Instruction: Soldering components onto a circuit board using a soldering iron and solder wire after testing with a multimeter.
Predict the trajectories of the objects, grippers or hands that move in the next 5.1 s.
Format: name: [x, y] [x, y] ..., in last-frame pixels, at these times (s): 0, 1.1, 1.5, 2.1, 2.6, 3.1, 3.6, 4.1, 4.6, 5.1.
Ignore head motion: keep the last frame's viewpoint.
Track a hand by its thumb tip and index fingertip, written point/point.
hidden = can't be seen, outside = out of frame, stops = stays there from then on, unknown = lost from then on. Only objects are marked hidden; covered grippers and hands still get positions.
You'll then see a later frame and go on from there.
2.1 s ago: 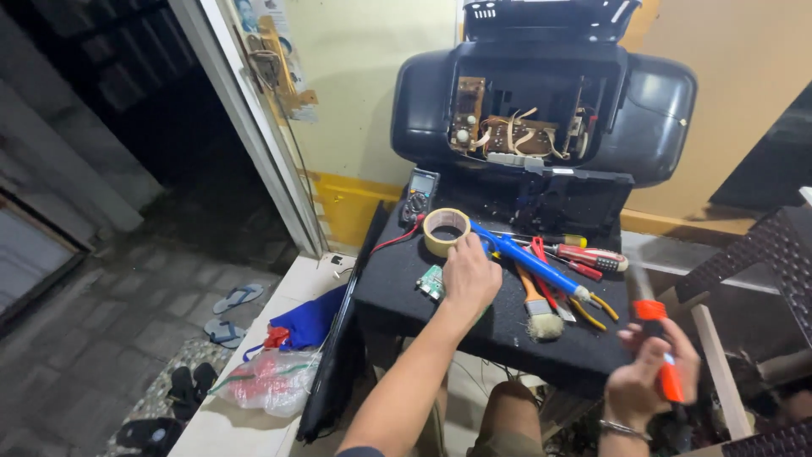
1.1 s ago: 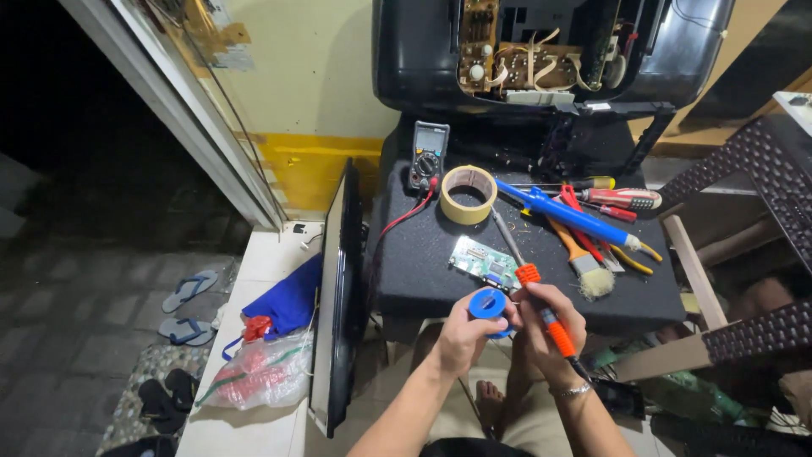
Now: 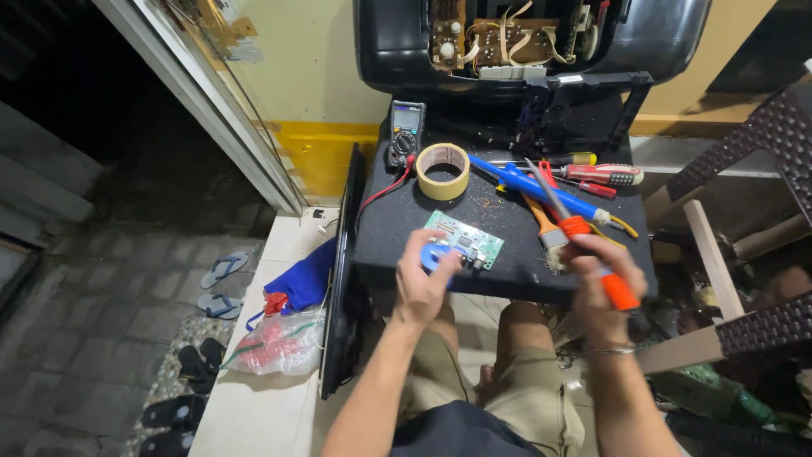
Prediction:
orange soldering iron: [574, 227] [523, 239] [519, 241] [519, 244] [519, 245] [518, 248] [515, 249] [521, 244] stops
blue spool of solder wire: [436, 258] [437, 231] [437, 229] hidden hidden hidden [431, 232] [427, 231] hidden hidden
left hand: [461, 257]/[450, 239] [444, 228]/[443, 227] [443, 229]/[442, 227] [444, 228]/[442, 227] [444, 230]/[443, 229] [445, 231]/[443, 229] [438, 226]/[437, 225] [435, 222]/[434, 218] [436, 226]/[442, 209] [439, 225]/[448, 210]
right hand: [579, 256]/[580, 241] [538, 247]/[531, 238] [534, 251]/[527, 242] [534, 251]/[526, 241] [533, 251]/[525, 241] [533, 250]/[527, 241] [532, 247]/[525, 238] [540, 246]/[532, 238] stops

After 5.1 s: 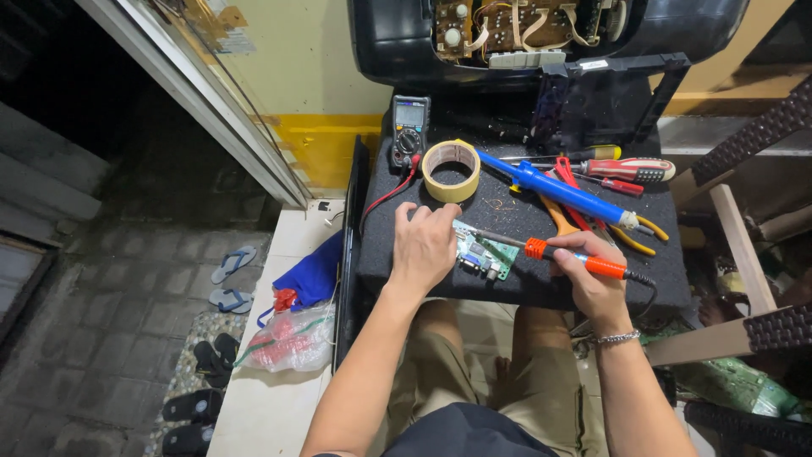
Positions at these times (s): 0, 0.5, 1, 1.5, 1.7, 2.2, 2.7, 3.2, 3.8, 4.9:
orange soldering iron: [535, 248] [534, 248] [533, 249] [533, 249] [535, 248] [543, 244] [563, 235] [571, 234] [564, 236] [531, 233]
green circuit board: [482, 251] [482, 251] [482, 251] [482, 251] [482, 251] [482, 251] [485, 244] [469, 213] [468, 215] [476, 219]
left hand: [448, 230]/[458, 214] [447, 229]/[457, 213] [448, 227]/[459, 216] [449, 227]/[460, 215] [453, 227]/[461, 211] [452, 242]/[449, 227] [459, 252]/[465, 254] [449, 221]/[453, 230] [436, 233]/[438, 217] [453, 206]/[456, 192]
right hand: [556, 250]/[548, 240] [554, 250]/[546, 240] [554, 249]/[546, 240] [553, 249]/[544, 240] [556, 253]/[547, 242] [568, 245]/[560, 239] [588, 235]/[580, 227] [602, 237]/[589, 234] [592, 247]/[582, 231] [549, 248]/[539, 225]

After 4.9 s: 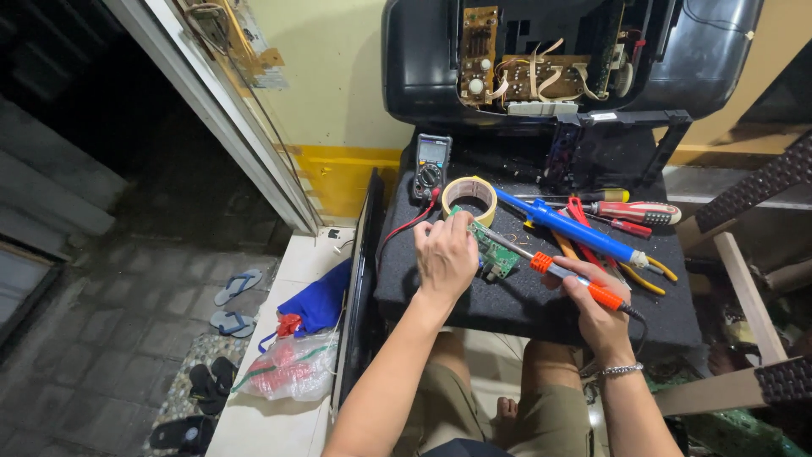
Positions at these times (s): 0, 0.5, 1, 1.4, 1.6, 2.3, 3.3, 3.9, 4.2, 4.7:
left hand: [467, 235]/[471, 222] [466, 235]/[470, 224] [467, 235]/[471, 224] [468, 235]/[471, 224] [466, 234]/[468, 223] [458, 238]/[459, 225] [457, 237]/[454, 222] stops

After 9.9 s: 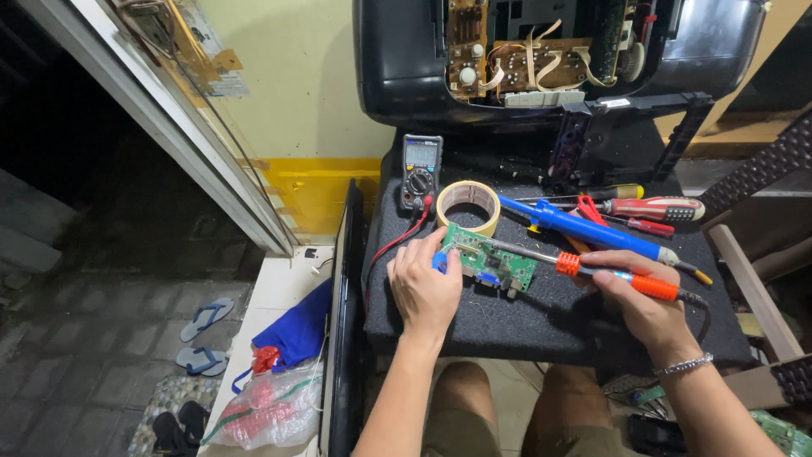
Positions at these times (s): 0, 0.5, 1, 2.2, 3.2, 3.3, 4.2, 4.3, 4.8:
right hand: [597, 272]/[585, 261] [597, 273]/[585, 261] [596, 274]/[584, 261] [598, 271]/[585, 260] [598, 272]/[584, 260] [598, 272]/[584, 261] [594, 280]/[583, 268] [594, 282]/[584, 269] [591, 288]/[581, 274]

